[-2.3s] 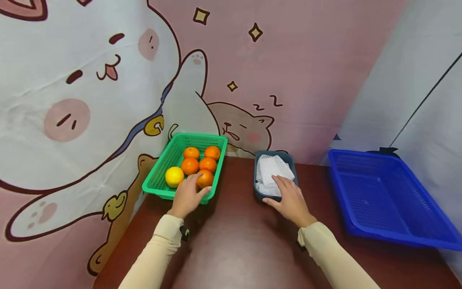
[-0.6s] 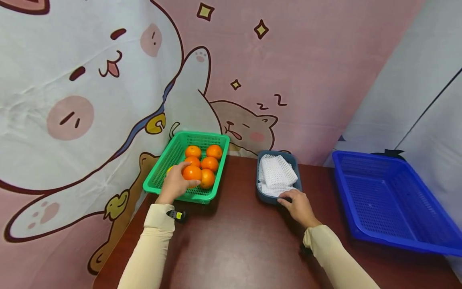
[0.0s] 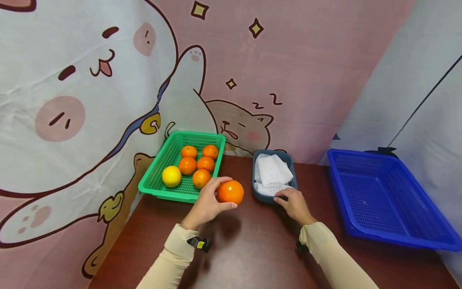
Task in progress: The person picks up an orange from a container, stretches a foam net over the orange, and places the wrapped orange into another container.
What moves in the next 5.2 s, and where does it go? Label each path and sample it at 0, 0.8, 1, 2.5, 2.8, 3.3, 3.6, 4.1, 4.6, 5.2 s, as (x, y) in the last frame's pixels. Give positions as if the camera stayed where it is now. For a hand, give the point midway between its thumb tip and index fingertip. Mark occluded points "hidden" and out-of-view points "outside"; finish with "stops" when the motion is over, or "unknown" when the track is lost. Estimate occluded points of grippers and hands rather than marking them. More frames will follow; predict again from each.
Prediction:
orange: (231, 193) (254, 223) (254, 225) (251, 224) stops
white foam net: (269, 171) (269, 171) (269, 171) (269, 171) (269, 171) (269, 170) (270, 171) (274, 175) (283, 180) (284, 196)
left hand: (240, 192) (263, 224) (263, 226) (261, 223) (254, 211) (243, 200) (227, 195) (215, 196) (214, 197) (228, 193)
right hand: (280, 199) (280, 199) (280, 199) (281, 191) (279, 179) (280, 178) (283, 176) (290, 177) (300, 180) (302, 196)

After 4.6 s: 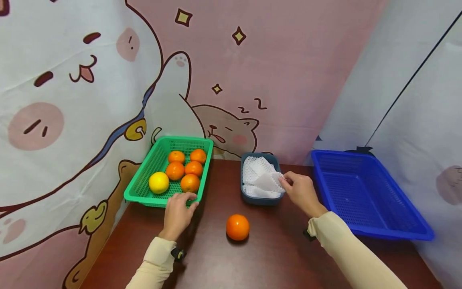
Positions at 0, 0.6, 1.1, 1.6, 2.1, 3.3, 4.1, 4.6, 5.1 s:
orange: (238, 227) (238, 227) (238, 227) (238, 227) (238, 227) (238, 227) (238, 228) (238, 228) (244, 211)
white foam net: (269, 181) (270, 197) (264, 201) (264, 202) (263, 204) (260, 212) (266, 212) stops
left hand: (202, 201) (216, 197) (272, 203) (265, 200) (262, 202) (254, 207) (243, 221) (244, 224) (247, 208)
right hand: (286, 181) (288, 196) (280, 201) (275, 204) (277, 201) (269, 209) stops

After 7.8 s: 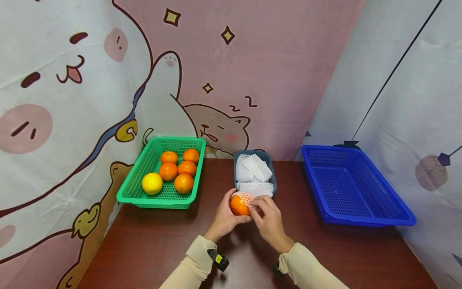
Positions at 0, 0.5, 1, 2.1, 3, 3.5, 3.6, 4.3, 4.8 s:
white foam net: (248, 200) (250, 194) (247, 193) (244, 194) (242, 198) (240, 197) (240, 197) (243, 205) (248, 210)
right hand: (255, 207) (260, 206) (258, 198) (254, 209) (251, 199) (249, 207) (247, 210) (260, 195) (257, 205)

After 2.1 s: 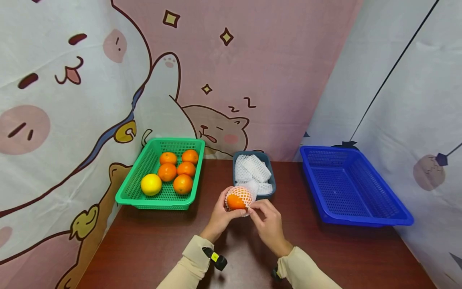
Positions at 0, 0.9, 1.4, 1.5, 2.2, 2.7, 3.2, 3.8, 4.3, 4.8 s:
orange: (238, 201) (240, 203) (236, 201) (236, 200) (240, 205) (247, 209) (249, 206) stops
white foam net: (243, 194) (242, 198) (239, 197) (239, 197) (242, 205) (248, 210) (249, 207) stops
left hand: (243, 197) (245, 200) (243, 198) (242, 198) (242, 205) (247, 207) (246, 201) (244, 203) (241, 200) (245, 202)
right hand: (253, 210) (250, 200) (248, 207) (246, 210) (259, 195) (256, 205) stops

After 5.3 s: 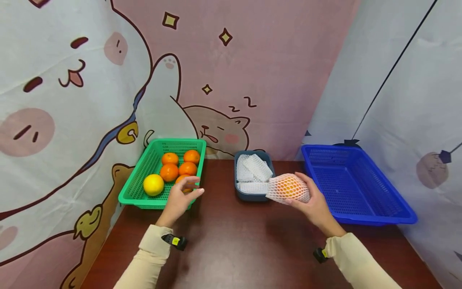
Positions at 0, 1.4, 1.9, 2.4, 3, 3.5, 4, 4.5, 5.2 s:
orange: (290, 188) (336, 199) stops
orange: (185, 182) (187, 182) (187, 183) (182, 181) (185, 170) (222, 187) (242, 222) (241, 228) (239, 228)
white foam net: (287, 189) (336, 198) (337, 200) (339, 201) stops
left hand: (206, 185) (192, 181) (191, 181) (188, 178) (191, 167) (229, 185) (251, 220) (249, 227) (246, 225)
right hand: (298, 187) (341, 198) (340, 203) (343, 198) (346, 196) (347, 196) (350, 187) (312, 164) (270, 183)

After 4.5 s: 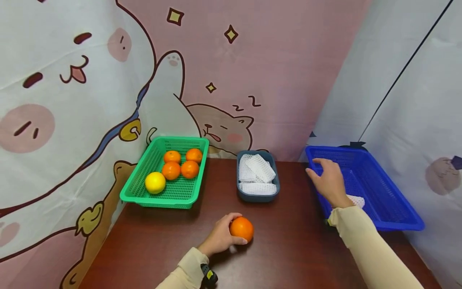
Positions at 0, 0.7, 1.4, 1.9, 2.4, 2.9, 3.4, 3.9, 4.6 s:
white foam net: (261, 169) (261, 168) (261, 168) (261, 169) (261, 173) (263, 176) (256, 195) (253, 205) (251, 202)
left hand: (250, 228) (248, 227) (249, 227) (249, 227) (252, 228) (249, 225) (236, 188) (243, 195) (252, 201)
right hand: (316, 166) (273, 185) (275, 187) (276, 185) (278, 182) (286, 180) (281, 200) (276, 208) (260, 198)

